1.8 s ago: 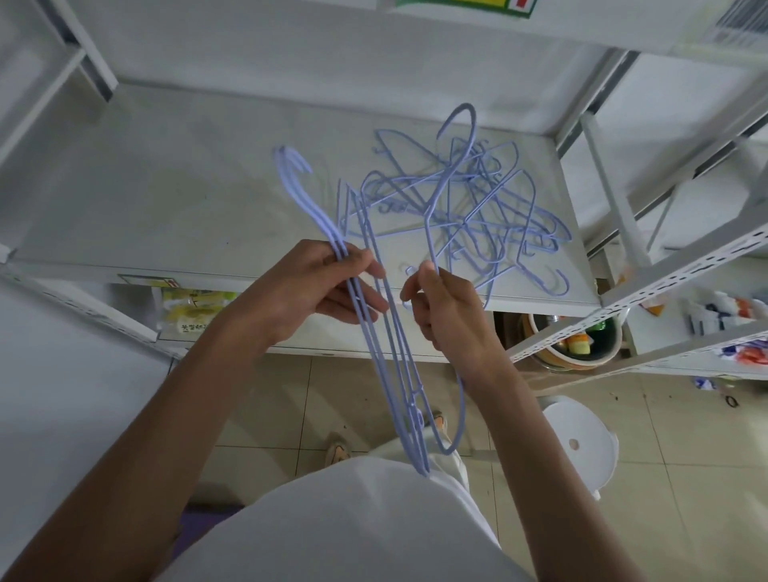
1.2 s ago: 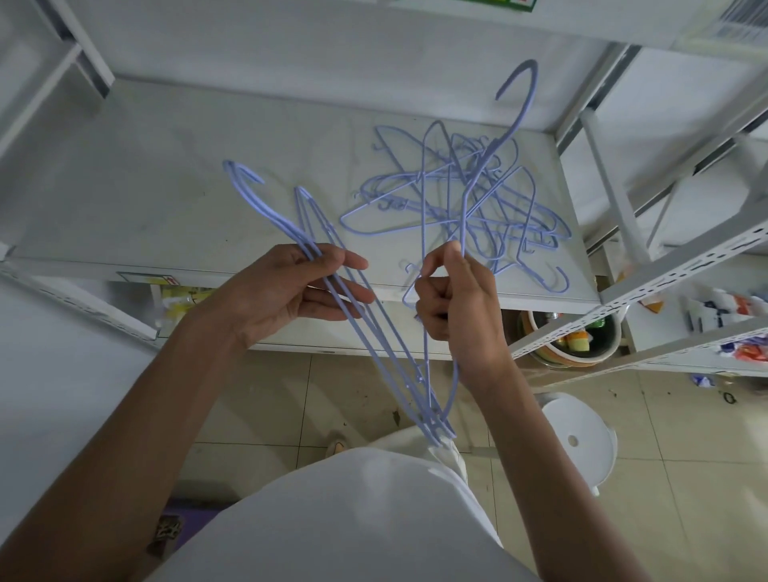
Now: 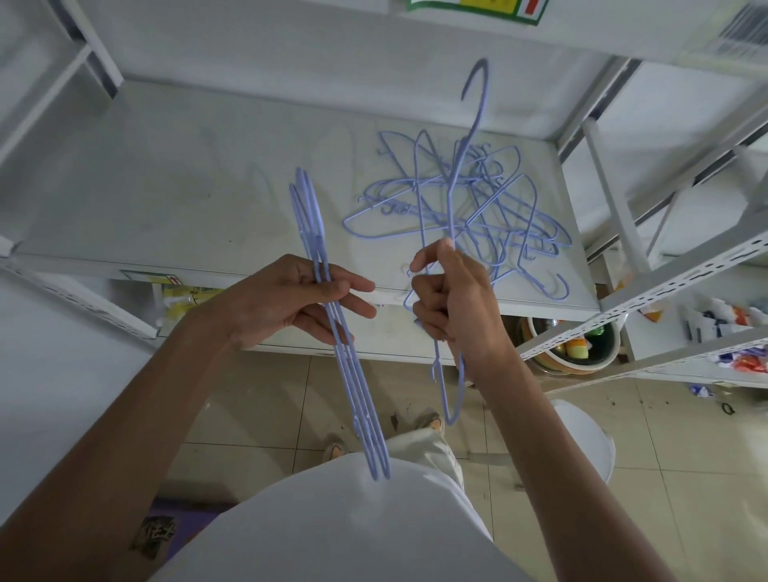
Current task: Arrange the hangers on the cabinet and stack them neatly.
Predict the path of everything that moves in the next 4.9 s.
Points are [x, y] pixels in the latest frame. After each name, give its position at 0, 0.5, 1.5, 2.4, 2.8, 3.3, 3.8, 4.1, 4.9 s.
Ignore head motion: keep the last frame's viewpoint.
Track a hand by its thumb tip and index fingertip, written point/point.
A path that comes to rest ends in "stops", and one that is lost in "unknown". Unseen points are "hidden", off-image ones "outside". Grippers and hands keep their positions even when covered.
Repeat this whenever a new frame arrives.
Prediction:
bunch of lavender hangers: [340, 324] [352, 329] [411, 313] [489, 283] [486, 302] [474, 309] [428, 316] [406, 298] [296, 227]
lavender plastic hanger: [444, 258] [382, 336] hidden hidden hidden hidden hidden hidden hidden
lavender plastic hanger: [502, 250] [502, 250] [502, 250] [530, 251] [564, 242] [592, 240] [465, 230] [459, 229] [426, 205]
lavender plastic hanger: [426, 206] [426, 206] [426, 206] [426, 206] [426, 206] [426, 206] [426, 206] [430, 225] [426, 224]
left hand: [349, 284]/[373, 285] [370, 275]/[390, 284] [424, 267]/[443, 271] [490, 244]/[496, 238] [488, 264]/[494, 259] [468, 265]/[491, 256] [421, 280]/[444, 270] [399, 260]/[425, 255] [313, 192]/[339, 188]
right hand: [444, 239]/[418, 274] [381, 323]/[366, 358] [500, 292]/[470, 309] [550, 260]/[542, 253] [586, 238]/[580, 246] [623, 204]/[608, 215] [482, 237]/[474, 237] [474, 226]/[469, 232] [418, 145]/[404, 143]

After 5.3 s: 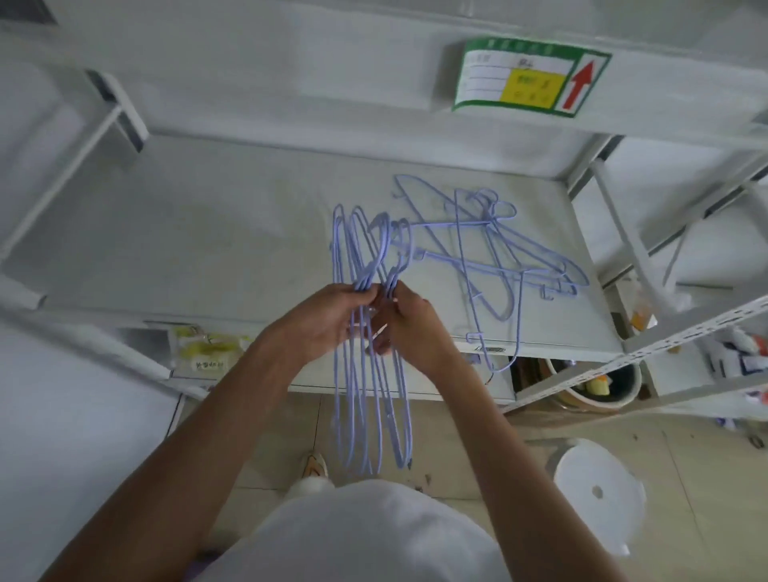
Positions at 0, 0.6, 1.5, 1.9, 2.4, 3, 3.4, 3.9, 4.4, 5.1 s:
bunch of lavender hangers: [358, 336] [454, 424] [473, 401] [453, 341] [457, 323] [415, 328] [421, 331] [411, 341] [443, 366] [462, 375]
lavender plastic hanger: [490, 278] [490, 278] [490, 278] [490, 278] [504, 280] [482, 250] [481, 250] [503, 278] [473, 379] hidden
lavender plastic hanger: [486, 246] [486, 246] [486, 246] [486, 246] [486, 246] [486, 246] [479, 247] [500, 273] [460, 375] hidden
left hand: [380, 292]/[394, 301] [464, 367]/[469, 357] [487, 342]/[501, 352] [466, 304]/[478, 311] [470, 304]/[486, 315] [435, 329]/[449, 335] [447, 324]/[453, 332] [429, 311]/[441, 319] [461, 321]/[460, 322] [487, 319]/[486, 324]
right hand: [387, 307]/[378, 311] [460, 448]/[434, 453] [471, 419]/[450, 439] [552, 314]/[537, 319] [531, 269]/[528, 273] [503, 225]/[501, 228] [505, 225]/[512, 218] [504, 239]/[499, 255] [448, 327]/[438, 335] [489, 358]/[465, 386]

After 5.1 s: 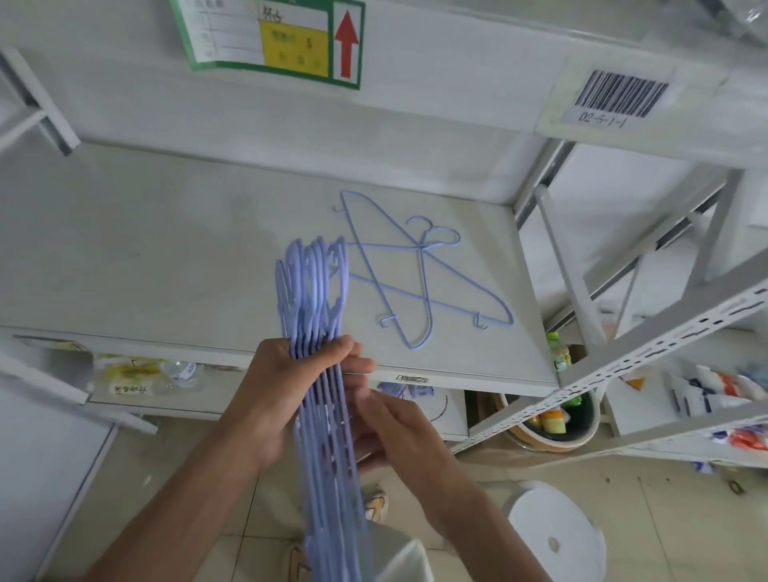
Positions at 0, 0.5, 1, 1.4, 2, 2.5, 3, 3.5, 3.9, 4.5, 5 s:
bunch of lavender hangers: [322, 408] [341, 366] [357, 351] [384, 386] [390, 415] [390, 424] [391, 420] [427, 401] [371, 302] [335, 256] [341, 257]
lavender plastic hanger: [392, 264] [392, 264] [410, 255] [441, 213] [416, 275] [402, 326] [420, 417] hidden hidden hidden hidden
lavender plastic hanger: [420, 278] [420, 278] [420, 278] [420, 278] [418, 279] [405, 329] [419, 422] hidden hidden hidden hidden
left hand: [348, 340]/[357, 346] [360, 337]/[374, 322] [375, 353]/[384, 311] [405, 376]/[397, 338] [394, 393]/[392, 355] [369, 372]/[372, 353] [392, 352]/[381, 345] [408, 325]/[404, 317] [374, 255]/[384, 243] [343, 229]/[351, 221] [354, 225]/[361, 230]
right hand: [360, 388]/[333, 421] [426, 276]/[426, 289] [435, 239]/[435, 236] [468, 193]/[456, 197] [445, 257]/[448, 253] [415, 296]/[405, 302] [387, 375]/[367, 380] [432, 411]/[417, 442] [380, 361]/[361, 379] [355, 318]/[346, 329] [361, 328]/[347, 340]

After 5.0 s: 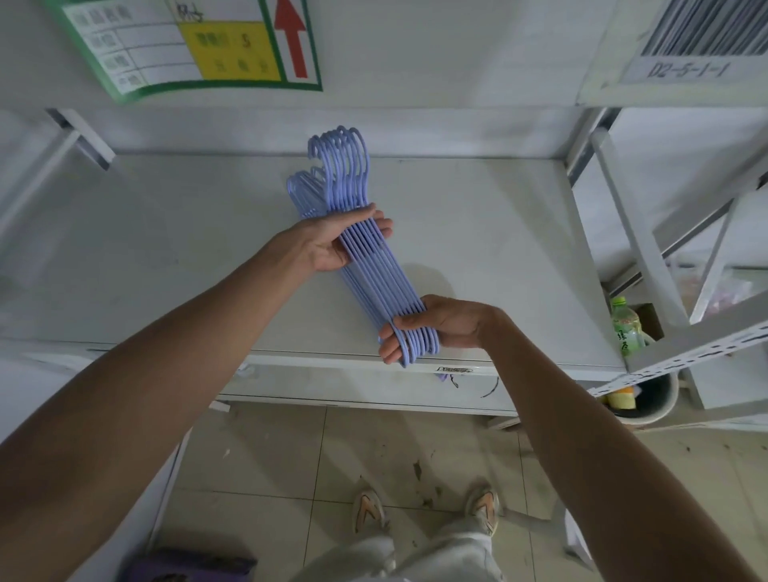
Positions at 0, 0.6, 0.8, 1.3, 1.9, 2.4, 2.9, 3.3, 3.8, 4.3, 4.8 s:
bunch of lavender hangers: [366, 252] [418, 260] [427, 266] [441, 252] [428, 261] [426, 270] [424, 274] [427, 280] [430, 286] stops
left hand: [377, 215]/[385, 219] [437, 227]/[446, 225] [428, 258]/[432, 269] [406, 206]/[404, 217] [382, 218]/[368, 248] [379, 236]/[370, 257] [371, 234]/[357, 270] [395, 271]/[366, 265] [378, 256]/[369, 276] [384, 256]/[376, 263] [388, 266]/[390, 264]
right hand: [393, 326]/[381, 338] [431, 267]/[430, 288] [446, 282]/[452, 298] [474, 266]/[479, 284] [473, 262]/[474, 256] [493, 235]/[500, 270] [463, 263]/[489, 264] [463, 264]/[494, 268] [483, 260]/[487, 276] [483, 253]/[478, 263] [476, 262]/[471, 270]

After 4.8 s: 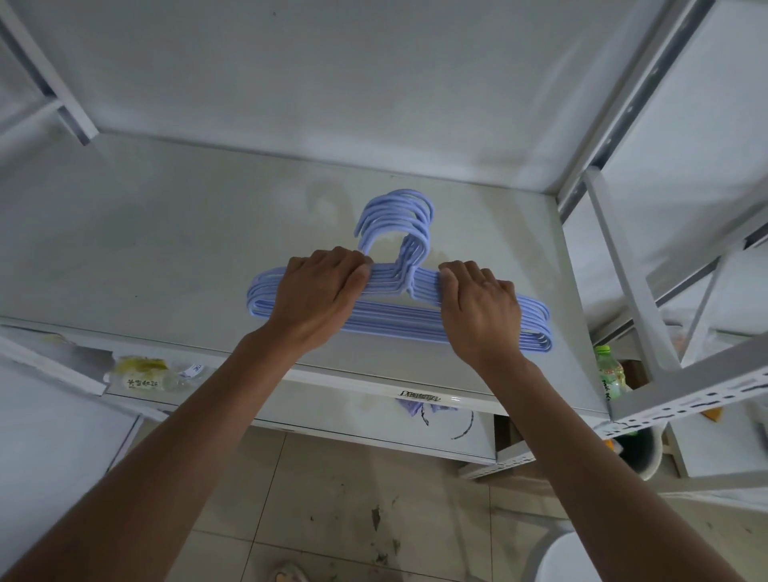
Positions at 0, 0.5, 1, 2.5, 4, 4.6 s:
bunch of lavender hangers: [402, 294] [402, 301] [428, 296] outside [63, 240] [67, 222]
left hand: [355, 266]/[360, 268] [379, 293]/[338, 286] [407, 285]/[365, 279] outside [24, 209]/[20, 241] [8, 188]/[28, 193]
right hand: [453, 275]/[447, 285] [430, 297]/[466, 290] [459, 288]/[494, 288] outside [60, 197]/[106, 216] [71, 183]/[119, 201]

